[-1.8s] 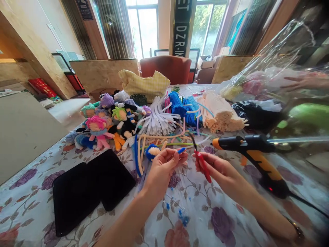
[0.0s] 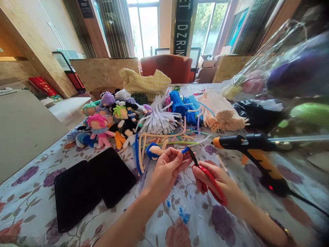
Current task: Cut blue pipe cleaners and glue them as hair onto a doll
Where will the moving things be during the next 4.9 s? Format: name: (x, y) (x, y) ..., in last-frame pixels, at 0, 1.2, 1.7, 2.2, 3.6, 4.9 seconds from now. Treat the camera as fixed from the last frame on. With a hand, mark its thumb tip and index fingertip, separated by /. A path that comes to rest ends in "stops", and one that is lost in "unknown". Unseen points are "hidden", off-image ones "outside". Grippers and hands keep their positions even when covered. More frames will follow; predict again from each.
red-handled scissors: (203, 172) (209, 181) hidden hidden (201, 159) (203, 164)
short blue pipe cleaner piece: (185, 151) (191, 158) (189, 160) (187, 158) (189, 162) (191, 161)
left hand: (187, 151)/(179, 156) (193, 157)/(185, 165) (189, 158)/(184, 167) (188, 157)/(182, 166) (188, 155)/(186, 160) (191, 155)/(191, 159)
right hand: (191, 167)/(199, 184) (207, 176)/(206, 199) unknown

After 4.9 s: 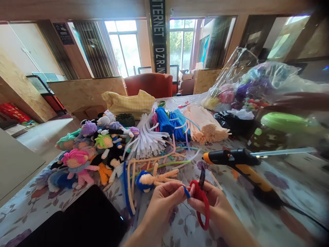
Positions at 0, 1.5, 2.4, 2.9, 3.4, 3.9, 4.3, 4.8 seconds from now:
red-handled scissors: (200, 194) (195, 210) (193, 210) (193, 211) (193, 211) (193, 211) (193, 210) (200, 195)
short blue pipe cleaner piece: (187, 193) (172, 180) stops
left hand: (186, 187)/(187, 188) (170, 177)/(167, 178) (172, 178)/(168, 181) (172, 178)/(168, 182) (172, 178)/(167, 181) (172, 178)/(167, 180) (172, 178)/(167, 180) (168, 173)/(169, 178)
right hand: (186, 199)/(190, 197) (181, 205)/(194, 223) (180, 205)/(190, 219) (184, 204)/(192, 218) (183, 202)/(189, 220) (185, 204)/(192, 223) (183, 204)/(191, 222) (193, 185)/(194, 210)

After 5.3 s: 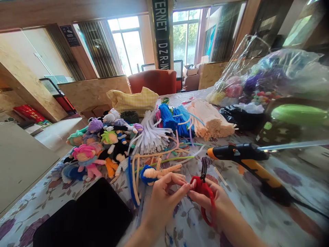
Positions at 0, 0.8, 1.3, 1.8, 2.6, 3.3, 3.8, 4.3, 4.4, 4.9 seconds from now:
red-handled scissors: (203, 188) (204, 187) (200, 193) (198, 203) (197, 204) (198, 203) (197, 204) (199, 206) stops
short blue pipe cleaner piece: (187, 187) (187, 183) (173, 172) (173, 172) (175, 174) stops
left hand: (189, 183)/(185, 189) (191, 186)/(189, 191) (173, 169)/(171, 172) (173, 171)/(169, 176) (175, 173)/(169, 180) (176, 175)/(174, 172) (176, 175)/(174, 173) (177, 175)/(175, 175) stops
right hand: (187, 188)/(191, 192) (187, 188)/(193, 194) (186, 195)/(192, 207) (187, 196)/(202, 223) (183, 197)/(195, 216) (184, 197)/(194, 217) (187, 199)/(196, 217) (190, 197)/(200, 217) (188, 199)/(201, 216) (187, 199)/(201, 215)

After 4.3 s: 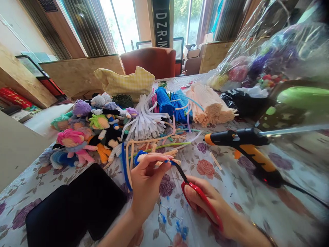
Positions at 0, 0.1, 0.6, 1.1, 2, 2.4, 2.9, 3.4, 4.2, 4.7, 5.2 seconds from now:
right hand: (184, 183)/(193, 199) (182, 184)/(193, 199) (180, 184)/(194, 198) (182, 181)/(191, 198) (183, 186)/(194, 198) (185, 185)/(189, 200) (183, 185)/(193, 199) (179, 185)/(190, 197) (180, 185)/(193, 197) (178, 188)/(190, 199) (178, 190)/(194, 199)

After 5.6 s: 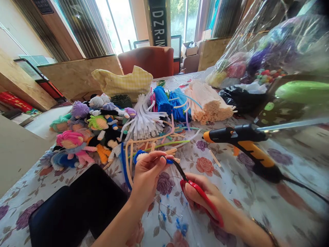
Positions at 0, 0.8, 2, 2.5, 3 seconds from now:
red-handled scissors: (191, 187) (191, 188) (196, 185) (198, 187) (199, 189)
short blue pipe cleaner piece: (169, 161) (169, 162) (172, 155) stops
left hand: (169, 156)/(165, 154) (168, 156)/(166, 158) (153, 148)/(155, 143) unknown
right hand: (181, 183)/(192, 197) (182, 185)/(194, 199) (191, 178)/(200, 199) (194, 181)/(201, 201) (194, 182)/(205, 205)

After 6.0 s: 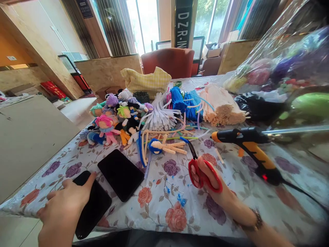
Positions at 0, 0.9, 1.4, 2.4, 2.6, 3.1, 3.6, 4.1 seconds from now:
black smartphone: hidden (89, 202) (90, 199) (93, 194) (90, 186) stops

